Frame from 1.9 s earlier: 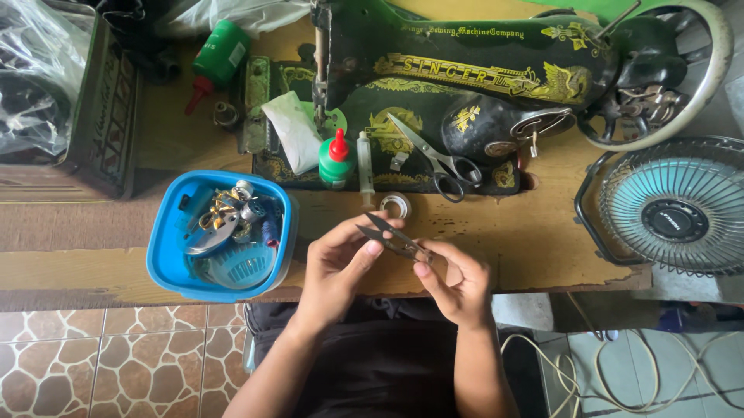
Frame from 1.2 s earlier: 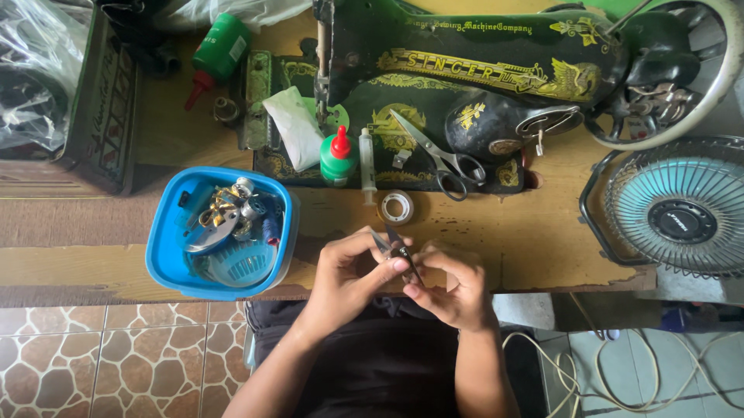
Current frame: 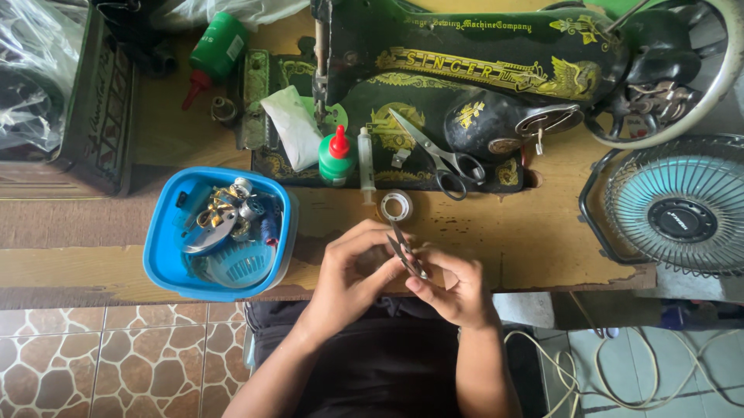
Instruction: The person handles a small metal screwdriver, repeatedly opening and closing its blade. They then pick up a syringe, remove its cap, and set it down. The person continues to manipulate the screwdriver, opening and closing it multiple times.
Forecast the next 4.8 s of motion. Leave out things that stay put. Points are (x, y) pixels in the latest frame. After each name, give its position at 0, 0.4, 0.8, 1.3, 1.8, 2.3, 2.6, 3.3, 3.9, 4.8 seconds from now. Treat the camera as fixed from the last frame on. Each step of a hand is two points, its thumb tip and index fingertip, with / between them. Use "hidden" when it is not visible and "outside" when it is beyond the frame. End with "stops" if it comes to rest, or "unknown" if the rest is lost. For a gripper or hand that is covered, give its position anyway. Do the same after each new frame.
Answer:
small metal thread snips: (407, 255) (407, 255) (408, 257) (409, 258) (407, 239) (403, 228) (400, 241) (406, 251) (410, 247) (403, 242)
left hand: (406, 262)/(408, 241) (405, 261)/(407, 252) (406, 263)/(408, 249) (408, 264)/(409, 248) (405, 254)/(408, 238) (396, 243)/(395, 226) (400, 251)/(397, 237) (407, 260)/(409, 248) (407, 259)/(408, 242) (403, 254)/(400, 240)
right hand: (410, 282)/(408, 263) (409, 274)/(409, 257) (414, 268)/(412, 258) (417, 269)/(418, 269) (413, 267)/(417, 244) (413, 279)/(419, 243) (410, 280)/(415, 244) (414, 269)/(410, 255) (421, 268)/(415, 252) (422, 268)/(417, 243)

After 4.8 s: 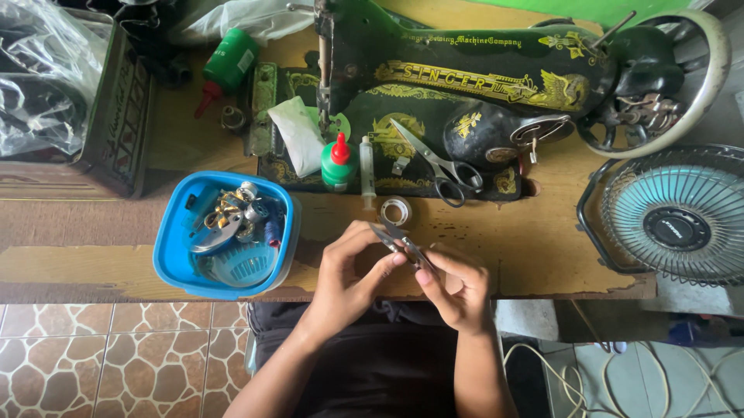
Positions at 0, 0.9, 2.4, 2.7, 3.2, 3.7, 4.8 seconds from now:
small metal thread snips: (403, 246) (399, 244) (403, 248) (411, 239) (405, 236) (389, 224) (383, 233)
left hand: (403, 258)/(400, 244) (393, 254)/(386, 235) (400, 259)/(401, 233) (400, 255)/(397, 236) (396, 247)/(396, 236) (396, 246)/(397, 238) (367, 235)/(365, 209)
right hand: (421, 272)/(416, 248) (425, 282)/(423, 251) (412, 271)/(415, 248) (431, 262)/(440, 238) (421, 273)/(424, 245) (409, 274)/(407, 247) (416, 264)/(420, 234)

